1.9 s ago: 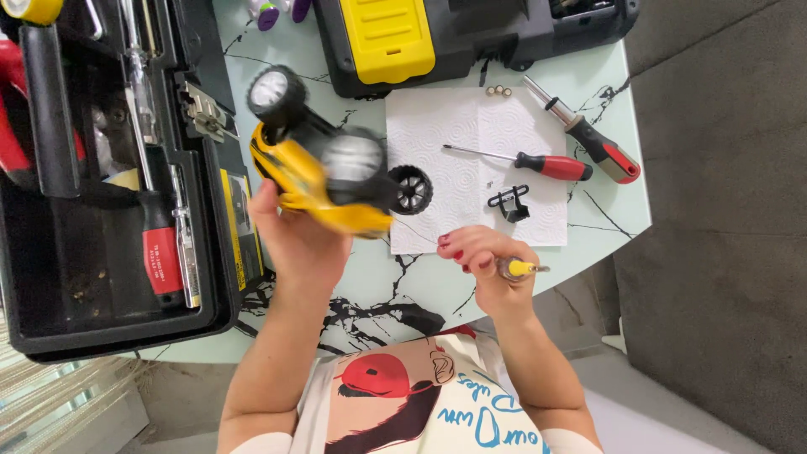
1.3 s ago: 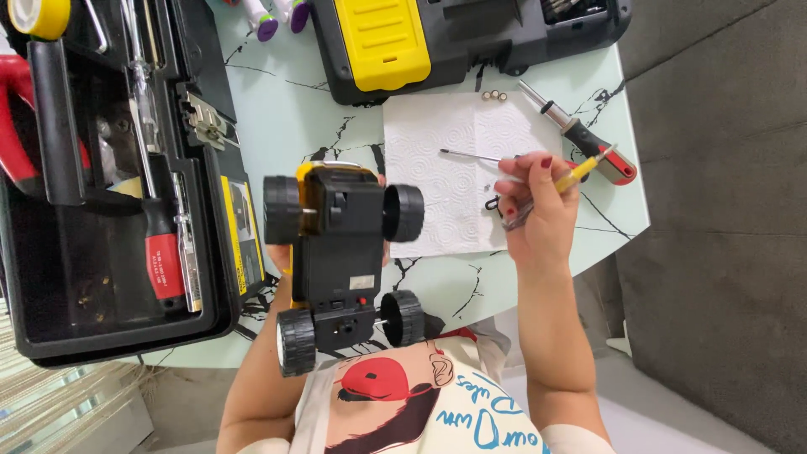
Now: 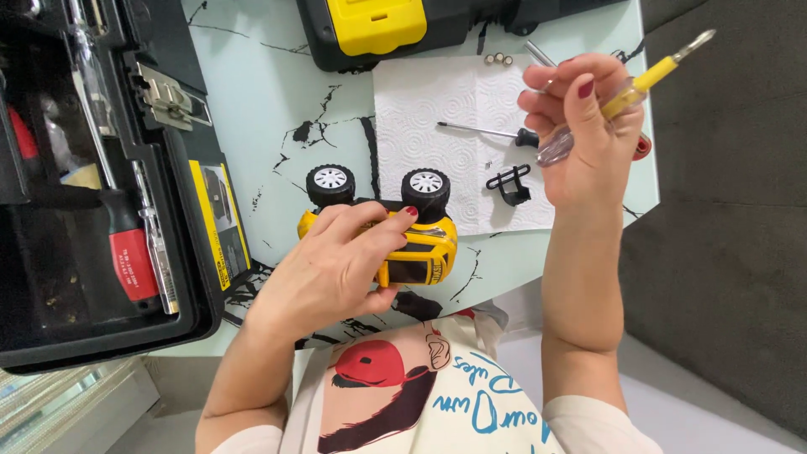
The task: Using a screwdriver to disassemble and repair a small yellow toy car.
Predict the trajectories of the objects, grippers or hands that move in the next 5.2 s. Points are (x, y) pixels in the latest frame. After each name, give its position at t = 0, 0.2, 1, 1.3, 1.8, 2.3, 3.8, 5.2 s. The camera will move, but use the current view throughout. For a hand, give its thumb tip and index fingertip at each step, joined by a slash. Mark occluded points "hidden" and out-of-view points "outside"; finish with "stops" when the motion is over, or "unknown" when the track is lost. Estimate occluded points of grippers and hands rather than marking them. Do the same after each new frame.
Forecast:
yellow toy car: (381, 237) (390, 234) (349, 198) (356, 200) (360, 177) (352, 182) (351, 171) (356, 175)
small yellow screwdriver with clear handle: (624, 98) (570, 115) (450, 214) (454, 199) (452, 198) (415, 289) (428, 285) (456, 285)
left hand: (388, 291)/(407, 218) (389, 279)/(386, 207) (301, 149)/(324, 154) (318, 155)/(355, 157) (316, 155)/(350, 152) (318, 154)/(372, 159) (286, 175)/(370, 153) (369, 214)/(278, 137)
right hand: (590, 77)/(575, 73) (524, 101)/(527, 96) (389, 221)/(418, 161) (401, 204)/(423, 163) (401, 203)/(425, 147) (361, 268)/(377, 232) (379, 266)/(402, 236) (392, 255)/(436, 209)

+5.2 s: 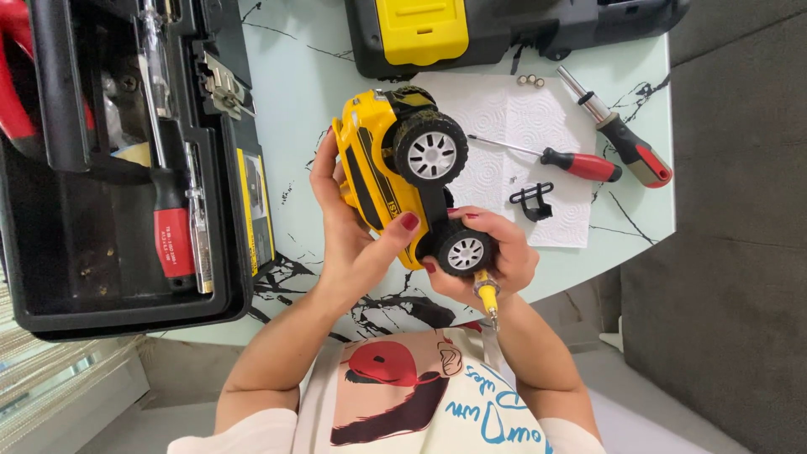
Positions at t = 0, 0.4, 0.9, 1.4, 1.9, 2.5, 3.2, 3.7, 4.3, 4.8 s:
yellow toy car: (401, 177) (404, 170) (406, 162) (402, 165) (410, 162) (412, 168) (415, 211) (415, 218) (411, 214) (414, 204)
small yellow screwdriver with clear handle: (487, 293) (488, 272) (496, 264) (481, 265) (481, 257) (480, 276) (510, 271) (456, 283) (448, 283) (451, 261)
left hand: (412, 215)/(331, 132) (414, 208)/(333, 131) (427, 223)/(342, 115) (413, 220)/(344, 117) (360, 167)/(413, 173) (359, 185)/(414, 192) (373, 231)/(391, 147) (364, 207)/(406, 154) (351, 185)/(412, 159) (371, 167)/(412, 151)
right hand: (424, 257)/(474, 217) (426, 245)/(473, 207) (431, 235)/(472, 196) (419, 243)/(466, 193) (422, 249)/(452, 197) (423, 249)/(452, 220) (449, 251)/(492, 222) (437, 236)/(454, 215) (437, 231)/(445, 215) (436, 226)/(445, 198)

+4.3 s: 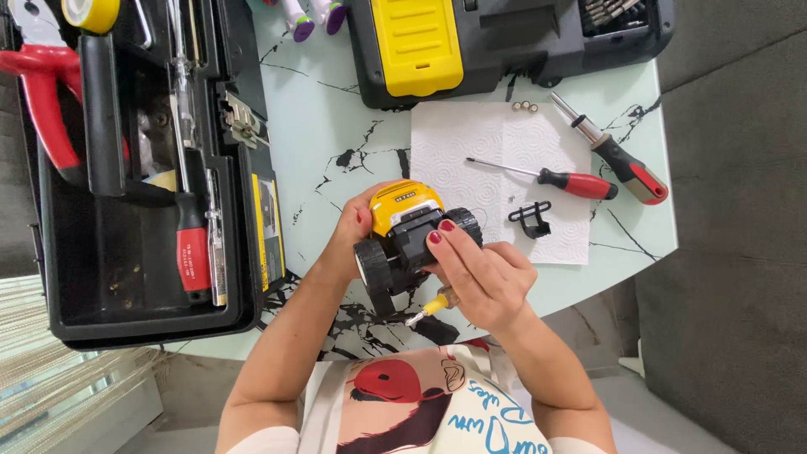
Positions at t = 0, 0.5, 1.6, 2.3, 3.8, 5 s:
yellow toy car: (407, 237) (412, 228) (399, 227) (375, 233) (377, 235) (389, 250)
small yellow screwdriver with clear handle: (441, 301) (446, 281) (425, 268) (466, 211) (535, 195) (446, 260)
left hand: (352, 211)/(411, 186) (371, 195)/(412, 179) (363, 198)/(403, 174) (308, 177)/(399, 172) (316, 186)/(387, 179) (336, 229)/(405, 185)
right hand: (432, 253)/(436, 237) (432, 249)/(438, 222) (413, 243)/(414, 209) (469, 229)/(474, 202) (516, 202)/(534, 205) (459, 291)/(468, 271)

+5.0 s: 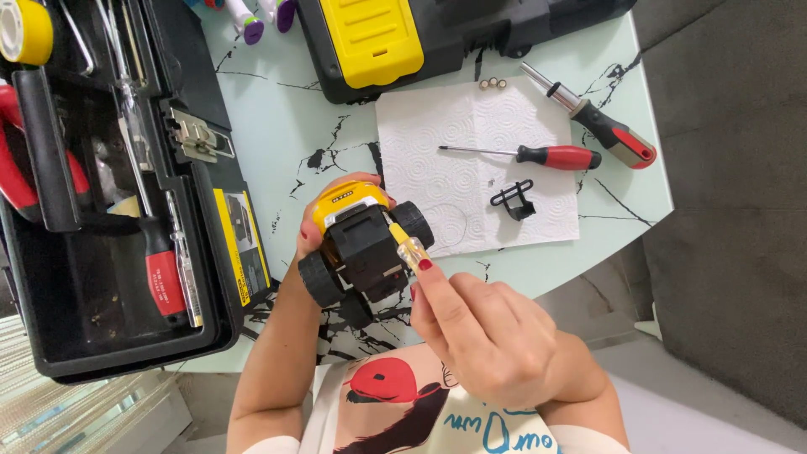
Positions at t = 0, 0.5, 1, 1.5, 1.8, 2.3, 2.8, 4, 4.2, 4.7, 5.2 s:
yellow toy car: (362, 246) (364, 247) (372, 254) (372, 255) (370, 256) (368, 255) (384, 249) (356, 252) (362, 249) (366, 244) (358, 248)
small yellow screwdriver with clear handle: (410, 251) (430, 251) (429, 246) (430, 247) (427, 247) (426, 244) (437, 236) (456, 210) stops
red and black Phillips screwdriver: (528, 154) (528, 154) (528, 154) (528, 154) (528, 154) (528, 154) (528, 154) (528, 154) (531, 157) (506, 199) (467, 286)
left hand: (299, 233)/(375, 177) (340, 264)/(357, 192) (351, 275)/(372, 209) (354, 276)/(373, 210) (354, 281)/(369, 212) (343, 265)/(369, 205) (357, 243)/(386, 194) (311, 234)/(360, 188) (324, 229)/(366, 187) (333, 224)/(373, 184) (308, 226)/(363, 188)
right hand: (429, 281)/(431, 261) (445, 276)/(450, 238) (450, 268)/(442, 245) (461, 260)/(441, 242) (443, 269)/(439, 239) (453, 254)/(436, 243) (462, 259)/(454, 235) (475, 223)/(485, 204) (553, 174)/(552, 146) (521, 229)/(526, 208) (481, 321)/(489, 304)

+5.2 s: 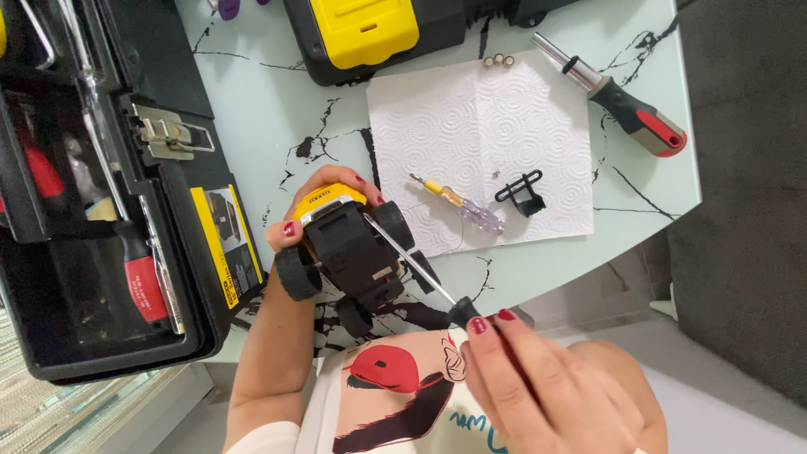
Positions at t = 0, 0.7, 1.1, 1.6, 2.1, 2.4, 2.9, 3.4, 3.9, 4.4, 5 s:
yellow toy car: (352, 250) (349, 248) (347, 248) (335, 237) (339, 242) (334, 244) (339, 236) (340, 239) (341, 241) (332, 240) (331, 242)
red and black Phillips screwdriver: (463, 311) (442, 309) (442, 307) (438, 318) (438, 318) (431, 330) (430, 367) (414, 383) (385, 444) outside (307, 384)
left hand: (296, 229)/(356, 183) (287, 215)/(356, 179) (297, 228)/(355, 182) (282, 230)/(326, 173) (301, 240)/(329, 177) (299, 240)/(329, 180) (291, 233)/(325, 169) (291, 231)/(326, 171) (290, 227)/(335, 173) (281, 220)/(329, 169) (278, 222)/(325, 171)
right hand: (481, 336)/(490, 321) (469, 350)/(451, 314) (478, 344)/(452, 310) (459, 333)/(463, 294) (466, 309)/(451, 252) (489, 291)/(439, 261) (467, 321)/(480, 270) (478, 312)/(430, 294) (435, 345)/(434, 335) (436, 367)/(402, 358) (430, 356)/(398, 335)

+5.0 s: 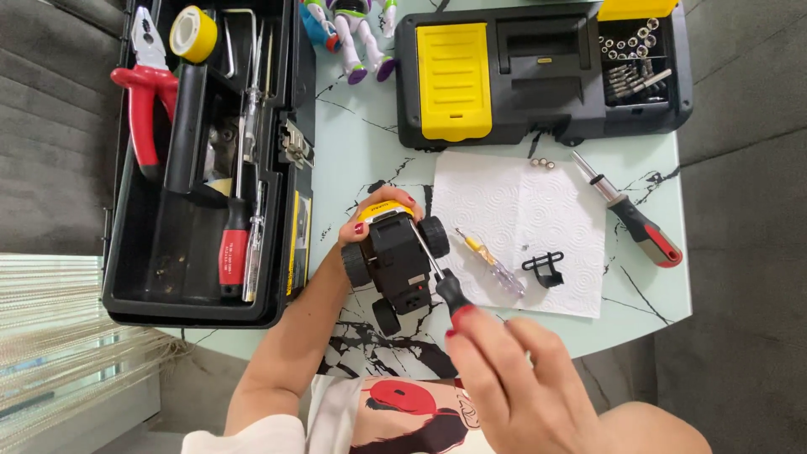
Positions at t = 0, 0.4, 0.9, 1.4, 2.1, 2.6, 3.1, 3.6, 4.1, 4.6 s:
red and black Phillips screwdriver: (450, 290) (448, 287) (446, 292) (447, 288) (448, 286) (454, 281) (446, 275) (438, 273) (432, 274) (438, 271)
right hand: (475, 360)/(463, 325) (467, 365)/(457, 335) (462, 355)/(459, 330) (467, 340)/(472, 327) (466, 347)/(480, 320) (467, 343)/(492, 312) (446, 351)/(466, 311) (450, 323)/(461, 287) (450, 315)/(448, 282) (448, 321)/(465, 282)

